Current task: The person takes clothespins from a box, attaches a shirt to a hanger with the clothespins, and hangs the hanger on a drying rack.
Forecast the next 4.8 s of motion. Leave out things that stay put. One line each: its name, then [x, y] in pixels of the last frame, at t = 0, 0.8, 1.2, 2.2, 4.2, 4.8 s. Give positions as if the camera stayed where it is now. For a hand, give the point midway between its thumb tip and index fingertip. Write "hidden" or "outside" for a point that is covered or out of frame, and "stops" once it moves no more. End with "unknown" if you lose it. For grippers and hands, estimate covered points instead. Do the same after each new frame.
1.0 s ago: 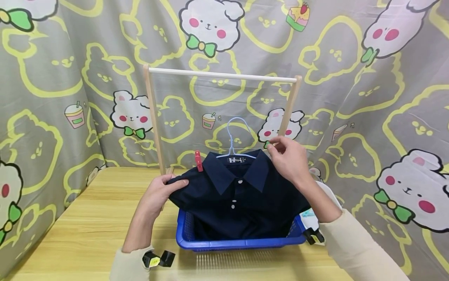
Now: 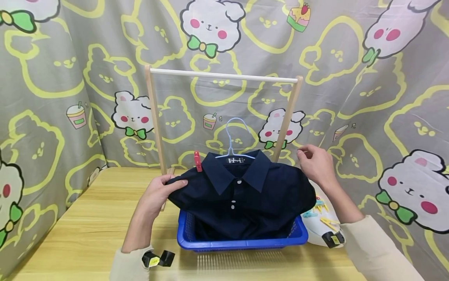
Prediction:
right hand: [301, 151] [316, 162] [319, 170] [327, 200] unknown

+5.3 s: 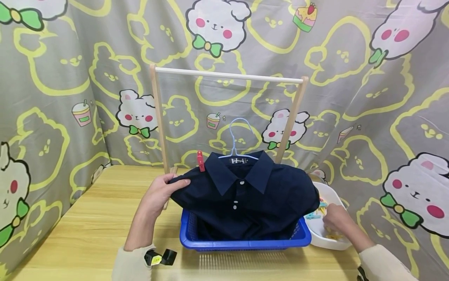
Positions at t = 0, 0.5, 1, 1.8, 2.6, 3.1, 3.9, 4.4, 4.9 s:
yellow clothespin: hidden hidden [323, 203] [322, 191] [319, 183] [320, 175] [318, 166] [316, 160] [311, 157]
right hand: [332, 222] [331, 216] [330, 212] [326, 194] [325, 190] [325, 181] [321, 170] [321, 161] [316, 157]

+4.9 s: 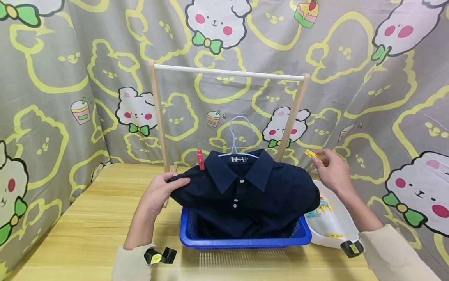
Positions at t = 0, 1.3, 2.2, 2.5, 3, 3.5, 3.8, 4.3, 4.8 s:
yellow clothespin: [312, 155] [300, 148] [291, 151] [289, 152] [287, 154] [284, 157] stops
right hand: [317, 156] [306, 150] [300, 147] [297, 147] [294, 148] [292, 152] stops

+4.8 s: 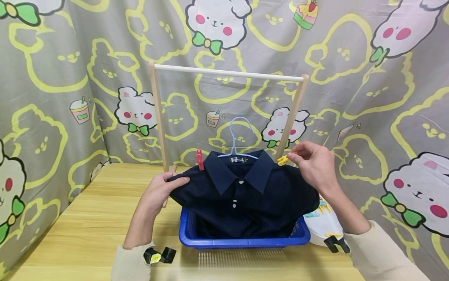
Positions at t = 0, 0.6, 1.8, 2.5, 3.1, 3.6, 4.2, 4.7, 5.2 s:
yellow clothespin: [283, 160] [283, 164] [283, 168] stops
right hand: [291, 154] [291, 158] [285, 160] [283, 162] [282, 161] [282, 160] stops

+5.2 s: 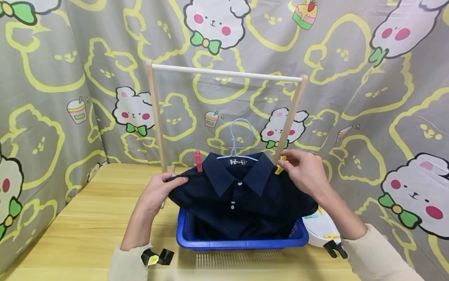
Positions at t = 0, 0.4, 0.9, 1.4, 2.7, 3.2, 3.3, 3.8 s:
navy button-up shirt: [239, 201] [238, 201] [238, 201] [240, 198] [236, 175] [235, 159] [235, 154] [235, 139]
light blue hanger: [234, 152] [234, 152] [234, 152] [237, 148] [239, 104] [243, 74] [244, 67] [246, 33]
red clothespin: [199, 162] [199, 161] [199, 161] [202, 157] [198, 112] [199, 81] [199, 74] [196, 43]
yellow clothespin: [280, 168] [280, 168] [280, 168] [284, 166] [290, 124] [295, 98] [297, 90] [303, 61]
left hand: [183, 183] [184, 183] [184, 183] [186, 176] [178, 134] [179, 106] [176, 99] [181, 70]
right hand: [281, 158] [281, 158] [282, 158] [285, 155] [297, 153] [297, 156] stops

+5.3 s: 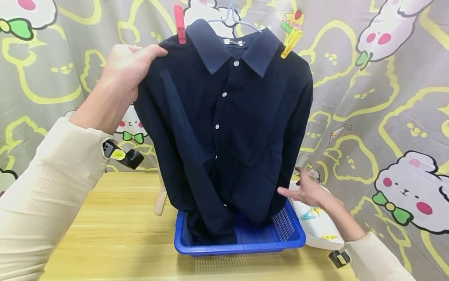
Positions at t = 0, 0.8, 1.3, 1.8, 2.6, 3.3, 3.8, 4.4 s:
navy button-up shirt: [225, 128] [221, 128] [214, 128] [212, 128] [211, 130] [211, 130] [208, 126] [207, 119]
light blue hanger: [231, 16] [229, 20] [228, 25] [227, 26] [230, 33] [233, 37] [224, 28] [217, 14]
red clothespin: [180, 24] [179, 28] [178, 31] [177, 31] [179, 35] [181, 38] [172, 31] [164, 20]
yellow clothespin: [291, 44] [287, 47] [283, 54] [282, 56] [281, 65] [281, 69] [278, 57] [277, 44]
left hand: [165, 54] [164, 56] [161, 57] [156, 60] [158, 62] [161, 61] [155, 57] [147, 49]
right hand: [290, 177] [242, 202] [219, 201] [208, 207] [197, 200] [202, 207] [204, 200] [208, 185]

